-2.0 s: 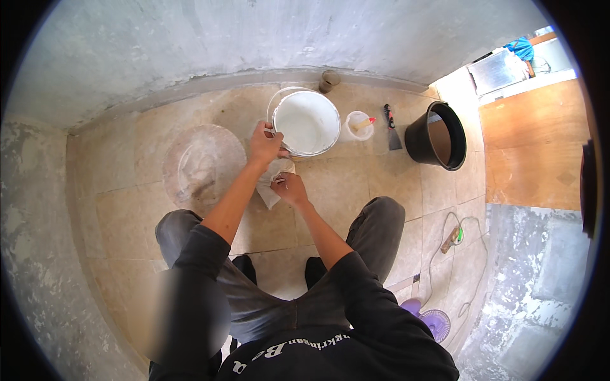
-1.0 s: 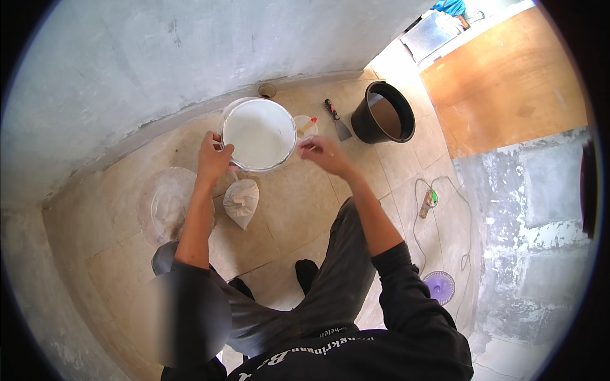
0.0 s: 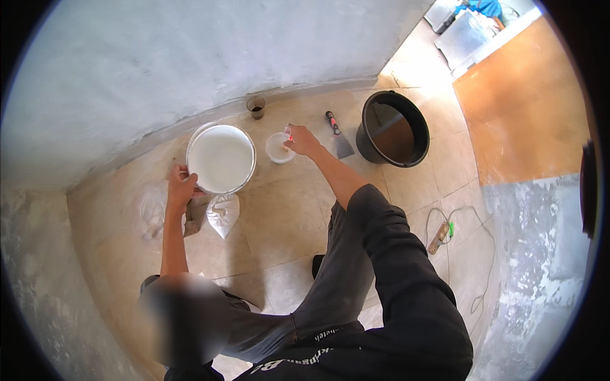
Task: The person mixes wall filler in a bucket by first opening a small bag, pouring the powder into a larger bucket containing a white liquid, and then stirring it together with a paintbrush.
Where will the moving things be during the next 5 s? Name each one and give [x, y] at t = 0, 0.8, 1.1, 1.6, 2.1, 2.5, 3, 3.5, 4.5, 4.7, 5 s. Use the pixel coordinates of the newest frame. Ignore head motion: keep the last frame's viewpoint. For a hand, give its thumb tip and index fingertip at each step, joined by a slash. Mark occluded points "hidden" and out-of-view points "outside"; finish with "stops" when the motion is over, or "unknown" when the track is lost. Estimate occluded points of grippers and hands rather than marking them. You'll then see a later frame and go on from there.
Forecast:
white plastic bucket: [221, 159] [314, 147] [318, 158] [322, 152] [322, 152] [322, 152] [322, 152] [322, 152] [319, 158] [313, 163] [304, 168]
translucent plastic cup: [280, 148] [385, 107] [367, 119] [314, 141] [299, 129] [283, 128] [285, 130] [287, 130] [324, 117] [318, 117] [304, 126]
wooden paintbrush with red tip: [287, 144] [394, 105] [376, 115] [323, 127] [327, 112] [341, 118] [322, 144] [320, 142] stops
left hand: [198, 175]/[193, 169] [285, 159]/[277, 152] [292, 168]/[284, 161] [319, 166]/[314, 121] [311, 146]/[297, 114] [297, 143]/[281, 116] [298, 146]/[283, 119] [300, 145]/[287, 119] [296, 168]/[285, 149] [286, 170]/[282, 152] [277, 170]/[279, 153]
right hand: [285, 143]/[288, 133] [393, 105]/[395, 96] [377, 115]/[380, 108] [324, 130]/[331, 123] [343, 112]/[346, 105] [378, 110]/[374, 111] [323, 142]/[326, 138] [323, 139]/[326, 135] [338, 115]/[335, 110] [333, 114]/[331, 108] [319, 122]/[316, 112]

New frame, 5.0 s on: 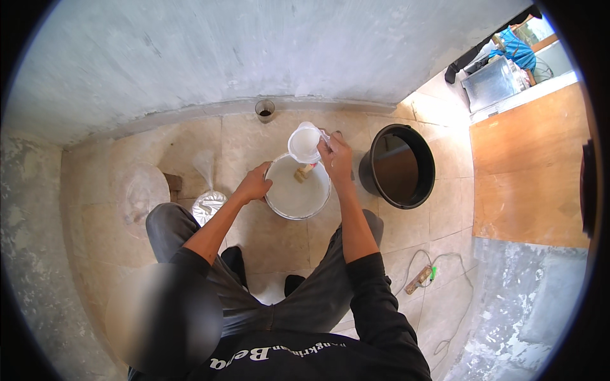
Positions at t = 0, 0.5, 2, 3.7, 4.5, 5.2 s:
white plastic bucket: [297, 188] [303, 183] [306, 182] [320, 185] [312, 181] [306, 162]
translucent plastic cup: [307, 144] [309, 136] [321, 132] [395, 158] [398, 146] [396, 166]
wooden paintbrush with red tip: [305, 171] [305, 171] [305, 171] [305, 171] [305, 171] [323, 156]
left hand: [270, 181]/[276, 163] [275, 175]/[280, 159] [278, 169]/[285, 148] [290, 173]/[295, 152] [282, 175]/[287, 153] [279, 168]/[279, 147]
right hand: [324, 142]/[323, 131] [323, 143]/[320, 132] [325, 146]/[326, 132] [400, 156]/[403, 154] [407, 149]/[410, 154] [325, 157]/[326, 150]

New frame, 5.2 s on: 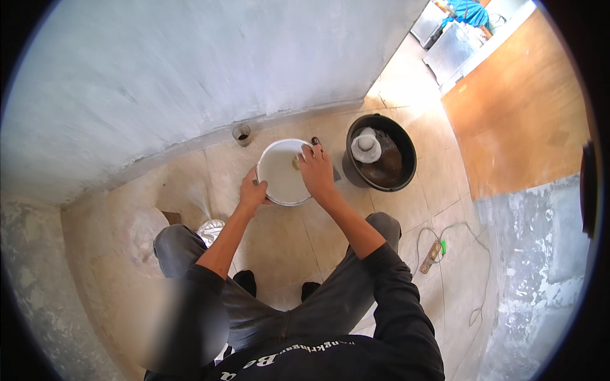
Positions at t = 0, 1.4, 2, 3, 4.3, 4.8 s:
wooden paintbrush with red tip: [299, 161] [283, 182] [288, 166] [289, 174] [274, 169] [280, 176]
left hand: [265, 184]/[262, 166] [265, 185]/[259, 164] [267, 183]/[262, 159] [265, 184]/[261, 159] [272, 202]/[255, 175] [270, 202]/[253, 176]
right hand: [305, 163]/[304, 157] [289, 182]/[292, 182] [293, 173]/[295, 174] [292, 179]/[297, 181] [280, 174]/[283, 176] [289, 181]/[291, 180]

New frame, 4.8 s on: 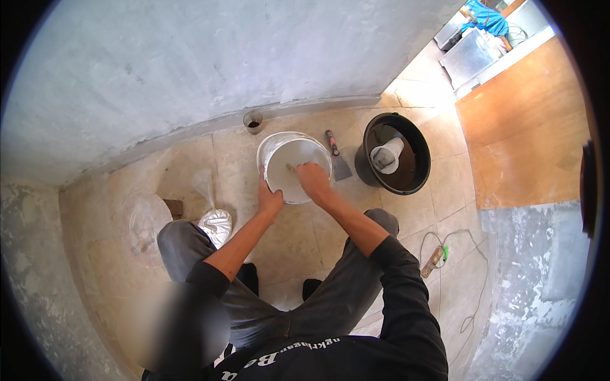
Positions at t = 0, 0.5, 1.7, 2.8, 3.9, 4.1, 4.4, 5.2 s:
wooden paintbrush with red tip: [293, 169] [294, 168] [298, 164] [301, 161] [292, 176] [301, 156] [292, 176] [309, 164]

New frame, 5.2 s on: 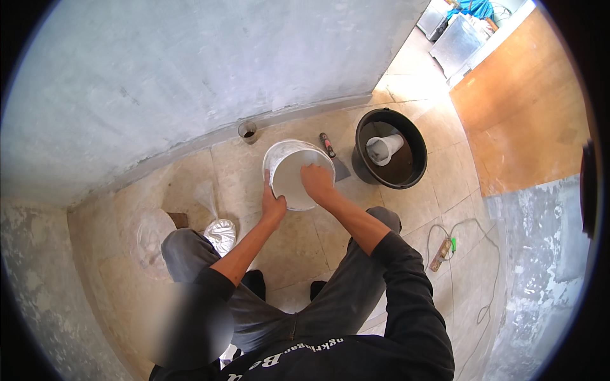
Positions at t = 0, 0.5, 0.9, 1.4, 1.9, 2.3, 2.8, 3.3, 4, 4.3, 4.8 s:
wooden paintbrush with red tip: [305, 168] [296, 164] [308, 161] [298, 174] [296, 174] [295, 180] [287, 179] [303, 182] [298, 181] [310, 167] [294, 175]
right hand: [306, 175]/[308, 176] [302, 177]/[303, 169] [307, 174]/[308, 171] [301, 176]/[304, 176] [299, 177]/[305, 176] [298, 182]/[303, 178] [297, 184]/[295, 181] [304, 185]/[308, 182] [303, 182]/[306, 181] [306, 169]/[312, 171] [292, 179]/[297, 175]

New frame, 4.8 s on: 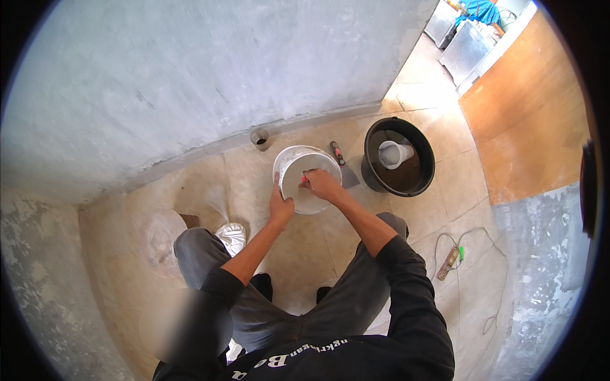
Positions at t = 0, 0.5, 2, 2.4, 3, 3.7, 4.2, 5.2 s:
white plastic bucket: [309, 181] [307, 180] [306, 176] [299, 177] [299, 173] [307, 166] [303, 169] [295, 162]
left hand: [288, 200]/[277, 172] [287, 200]/[276, 173] [289, 195]/[277, 174] [285, 195]/[275, 177] [286, 190]/[277, 175] [292, 176]/[286, 165] [287, 182]/[280, 168] [277, 185]/[266, 163]
right hand: [302, 185]/[307, 181] [298, 176]/[303, 177] [299, 178]/[307, 178] [295, 181]/[304, 181] [294, 181]/[303, 180] [298, 182]/[307, 178] [295, 181]/[305, 177] [294, 174]/[302, 175]

